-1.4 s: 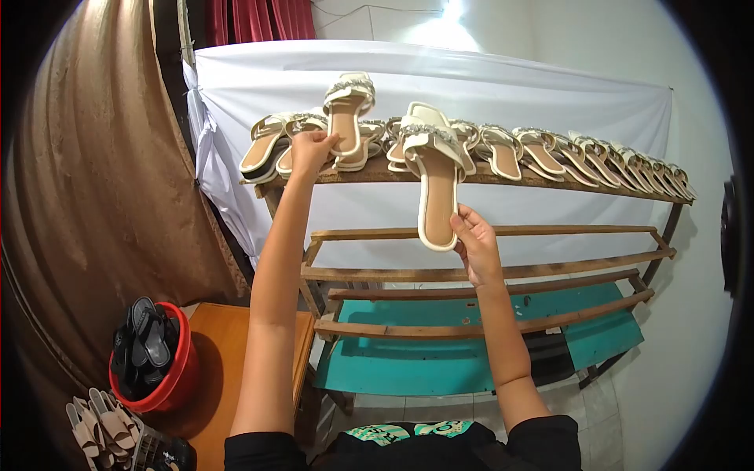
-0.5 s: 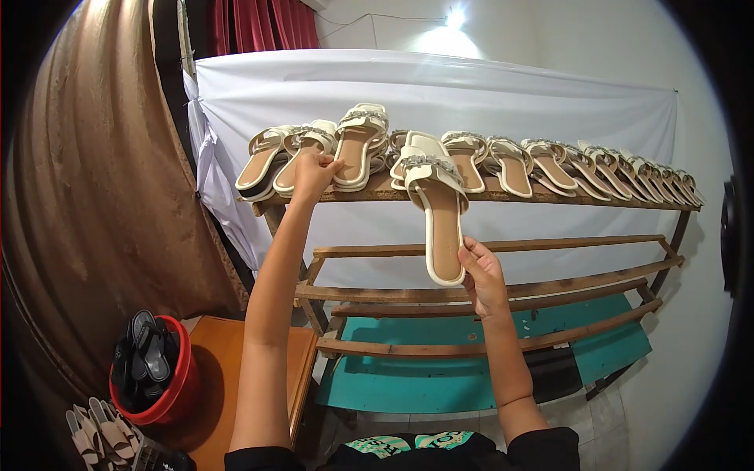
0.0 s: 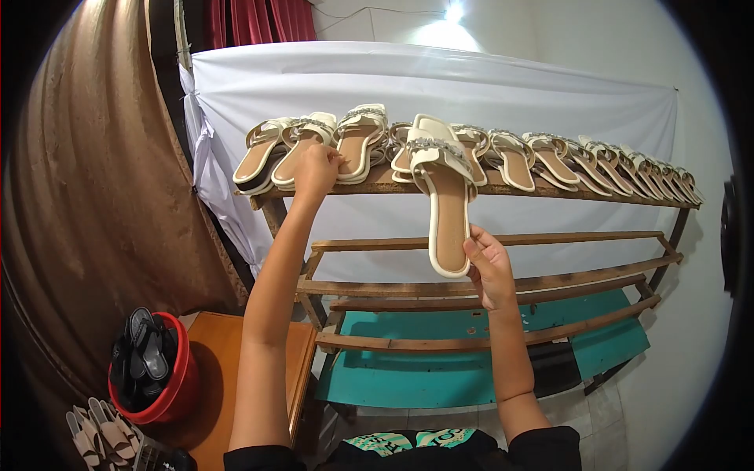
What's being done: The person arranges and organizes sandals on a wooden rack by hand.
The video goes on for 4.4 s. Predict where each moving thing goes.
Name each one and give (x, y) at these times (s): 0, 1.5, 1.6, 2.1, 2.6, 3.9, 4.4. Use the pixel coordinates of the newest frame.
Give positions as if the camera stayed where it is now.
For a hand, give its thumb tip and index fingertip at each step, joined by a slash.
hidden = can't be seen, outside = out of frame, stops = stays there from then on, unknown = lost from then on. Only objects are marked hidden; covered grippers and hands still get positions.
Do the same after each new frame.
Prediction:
cream sandal with rhinestone strap: (444, 193) (413, 133) (413, 134) stops
left hand: (343, 159)/(338, 156) (398, 182)/(394, 170) (399, 183)/(396, 172) (401, 185)/(400, 174) (404, 185)/(402, 173) stops
right hand: (467, 239)/(458, 224) (409, 153)/(422, 138) (407, 157)/(419, 145) (410, 157)/(425, 140) (415, 158)/(425, 153) (414, 157)/(419, 143) (421, 154)/(424, 143)

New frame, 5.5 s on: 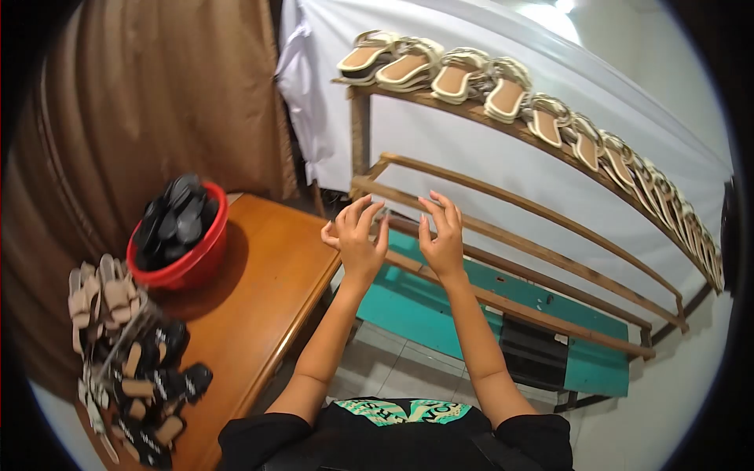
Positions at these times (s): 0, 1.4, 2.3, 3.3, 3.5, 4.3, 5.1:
cream sandal with rhinestone strap: hidden hidden (89, 426) (92, 439) (94, 439) (92, 447) (106, 462)
cream sandal with rhinestone strap: hidden (88, 377) (88, 377) (88, 377) (88, 377) (87, 418) (108, 427)
left hand: (385, 220)/(381, 204) outside (113, 444)/(97, 444) (112, 450)/(112, 448) (114, 450)/(115, 449) (115, 457)/(115, 456) (130, 467)/(132, 468)
right hand: (425, 219)/(424, 201) (126, 464)/(115, 461) (100, 410)/(95, 408) (108, 414)/(108, 413) (103, 404)/(99, 399) (98, 439)/(93, 434) (111, 427)/(100, 413)

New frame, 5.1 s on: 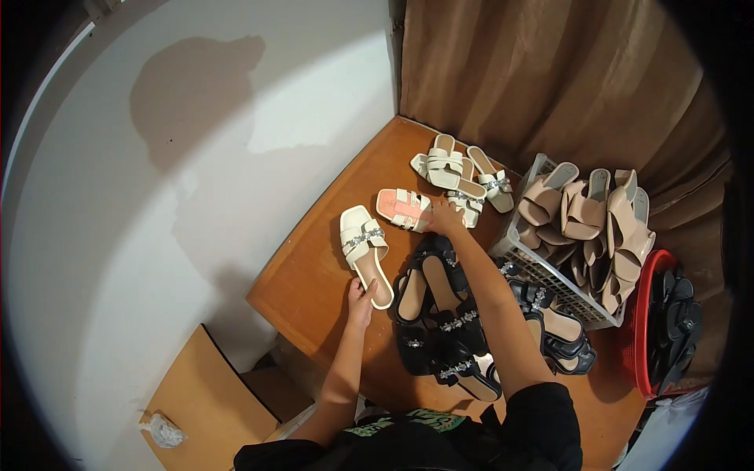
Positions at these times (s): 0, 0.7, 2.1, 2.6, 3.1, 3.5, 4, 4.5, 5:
cream sandal with rhinestone strap: (366, 254) (365, 257) (433, 431) outside hidden hidden hidden hidden hidden
cream sandal with rhinestone strap: (415, 212) (411, 232) (487, 430) outside hidden hidden hidden hidden hidden
left hand: (374, 282)/(369, 277) (372, 281)/(368, 278) (407, 427)/(418, 420) outside unknown
right hand: (425, 233)/(436, 204) (423, 246)/(429, 225) (484, 455)/(479, 450) outside unknown

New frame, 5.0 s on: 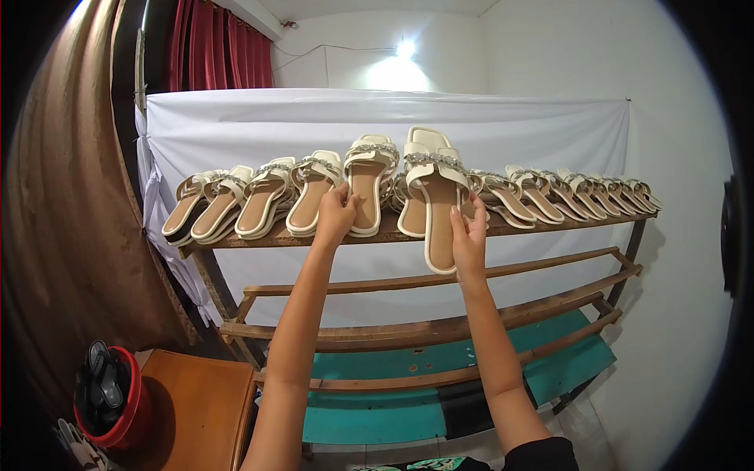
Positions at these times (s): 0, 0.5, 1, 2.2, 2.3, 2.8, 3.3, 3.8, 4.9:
cream sandal with rhinestone strap: (438, 199) (443, 201) (447, 205) (420, 187) (421, 186) (416, 188) (416, 190) stops
left hand: (357, 194)/(352, 189) (354, 197)/(350, 197) (354, 194)/(352, 190) (416, 243)/(409, 230) (412, 242)/(408, 228) (410, 238)/(409, 230) (410, 238)/(408, 232) (401, 243)/(392, 227) (428, 235)/(396, 215)
right hand: (456, 208)/(466, 190) (458, 209)/(471, 190) (458, 218)/(473, 197) (424, 189)/(442, 166) (427, 187)/(447, 162) (419, 187)/(441, 167) (419, 189)/(442, 173) (416, 231)/(427, 208) (417, 238)/(418, 215)

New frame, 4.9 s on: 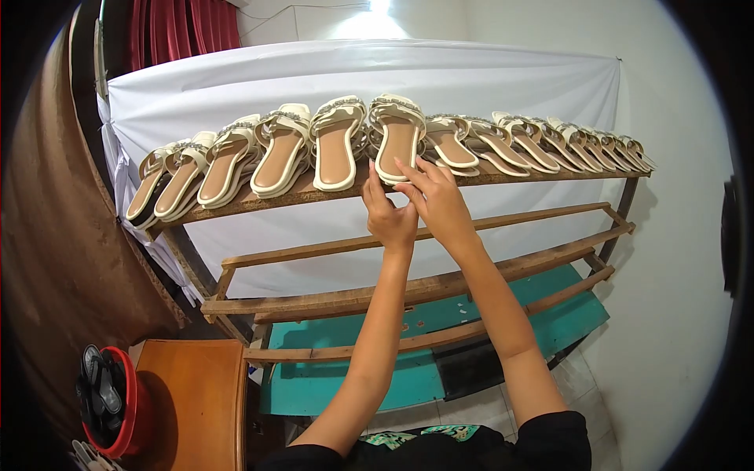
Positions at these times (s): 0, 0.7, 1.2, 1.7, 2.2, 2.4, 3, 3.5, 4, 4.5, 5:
left hand: (411, 185)/(374, 164) (414, 200)/(372, 176) (362, 203)/(322, 197) (352, 188)/(333, 178) (362, 225)/(326, 209) (355, 287)/(331, 268) outside/(255, 470) unknown
right hand: (400, 188)/(399, 162) (398, 190)/(400, 161) (396, 194)/(408, 161) (395, 189)/(394, 166) (396, 224)/(409, 188) (384, 285)/(398, 256) (300, 464)/(288, 444) unknown

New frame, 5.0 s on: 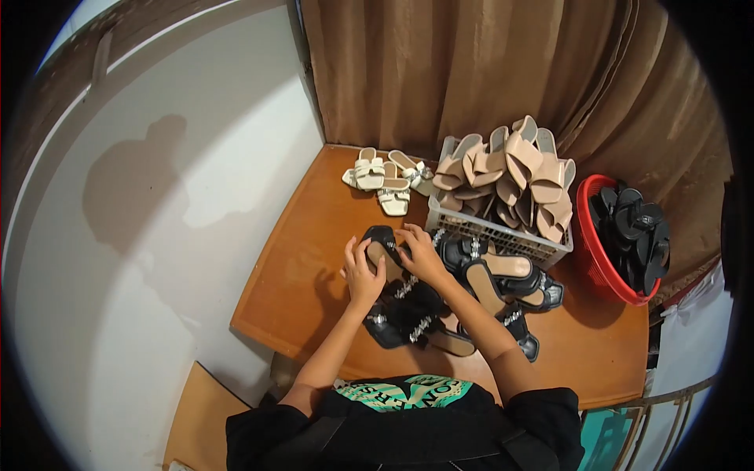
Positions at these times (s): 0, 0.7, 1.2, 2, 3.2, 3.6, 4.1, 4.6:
plain cream sandal with woven straps: (369, 168) (369, 168) (355, 174) (381, 219) (422, 211) (413, 261) (400, 331) (394, 402)
cream sandal with rhinestone strap: (353, 179) (353, 179) (353, 179) (353, 179) (351, 202) (365, 208) (380, 259) (386, 328)
left hand: (382, 259)/(367, 241) (370, 183)/(375, 193) (339, 191)/(343, 198) (342, 186)/(352, 193) (349, 211)/(352, 211) (361, 235)/(359, 236) (374, 309)/(368, 283) (369, 368)/(363, 349)
right hand: (401, 250)/(400, 231) (404, 228)/(404, 207) (407, 214)/(406, 197) (403, 215)/(401, 230) (440, 233)/(435, 235) (442, 282)/(435, 281) (425, 353)/(422, 343) (420, 425)/(418, 412)

